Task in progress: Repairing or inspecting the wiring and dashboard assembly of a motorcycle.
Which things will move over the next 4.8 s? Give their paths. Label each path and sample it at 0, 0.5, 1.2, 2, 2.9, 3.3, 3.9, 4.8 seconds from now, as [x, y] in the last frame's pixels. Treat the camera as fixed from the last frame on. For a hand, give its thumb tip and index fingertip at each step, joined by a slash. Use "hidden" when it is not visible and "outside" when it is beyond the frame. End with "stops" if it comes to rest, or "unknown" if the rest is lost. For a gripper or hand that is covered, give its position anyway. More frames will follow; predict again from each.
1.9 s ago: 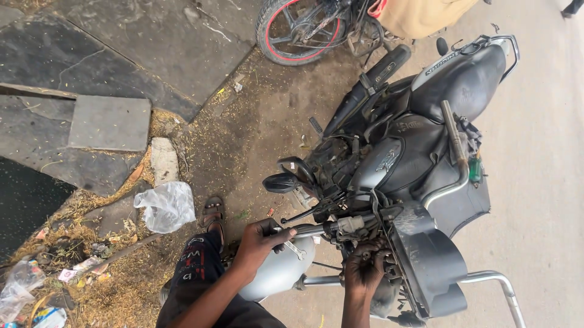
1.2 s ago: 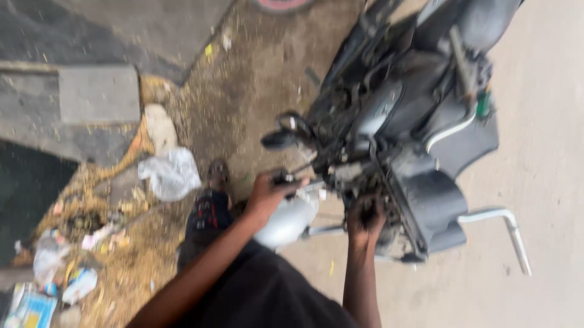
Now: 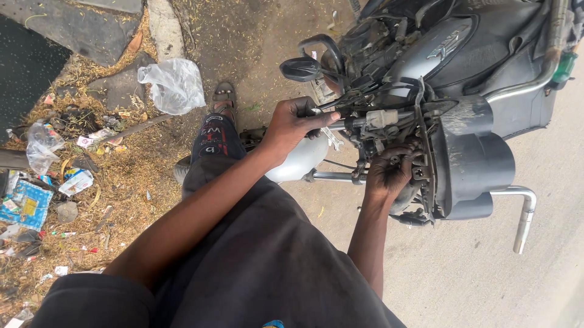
small silver open-end wrench: [328, 134] [315, 133] [319, 144] [318, 142] [321, 140] [324, 141] [325, 141] [318, 144]
left hand: [336, 120]/[326, 124] [323, 124]/[312, 129] [323, 130]/[311, 137] [326, 130]/[314, 136] [328, 128]/[318, 134] [330, 128]/[319, 134] [329, 127]/[317, 134] [323, 130]/[308, 135]

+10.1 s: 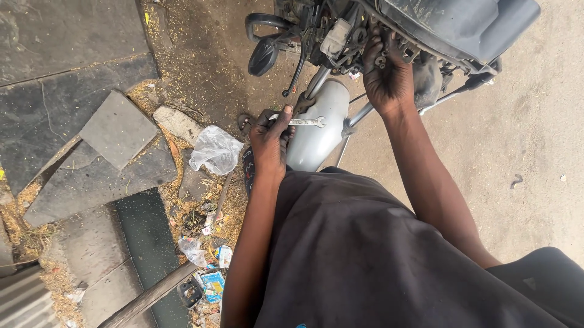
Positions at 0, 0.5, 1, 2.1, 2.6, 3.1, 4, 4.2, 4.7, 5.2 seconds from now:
small silver open-end wrench: [303, 122] [304, 122] [302, 123] [309, 104] [367, 73] [366, 70] [364, 64] [354, 80] [400, 56] [419, 61]
left hand: [288, 109]/[282, 120] [289, 111]/[283, 120] [290, 112]/[287, 120] [318, 118]/[306, 104] [376, 88]/[365, 72] [368, 66]/[363, 69] [360, 82]/[356, 75] [368, 90]/[351, 72] [418, 52]/[403, 44] [411, 61]/[404, 41]
right hand: [393, 38]/[382, 29] [393, 37]/[382, 31] [392, 35]/[384, 30] [415, 106]/[420, 107] unknown

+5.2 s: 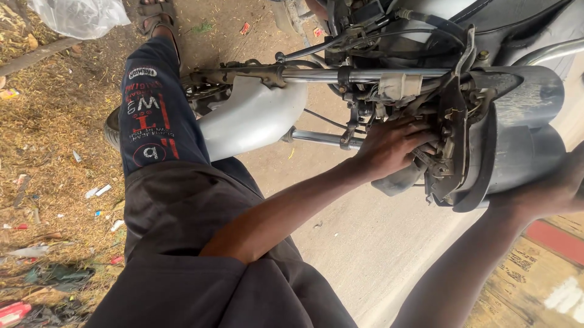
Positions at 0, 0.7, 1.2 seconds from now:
left hand: [416, 149]/[437, 135] [421, 153]/[443, 132] [427, 156]/[445, 129]
right hand: [581, 146]/[564, 148] [570, 156]/[548, 137] [574, 154]/[544, 127]

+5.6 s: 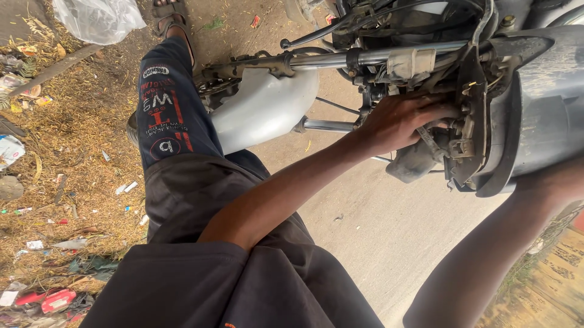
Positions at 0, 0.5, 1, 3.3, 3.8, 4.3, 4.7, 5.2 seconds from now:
small silver open-end wrench: [428, 140] [429, 139] [433, 135] [422, 103] [433, 106] [435, 113] [426, 113] [429, 116]
left hand: [428, 129]/[454, 111] [435, 132]/[456, 107] [431, 124]/[457, 104] [450, 136]/[447, 102] [455, 140]/[451, 103] [451, 132]/[449, 102] [444, 134]/[446, 98] [443, 129]/[442, 103]

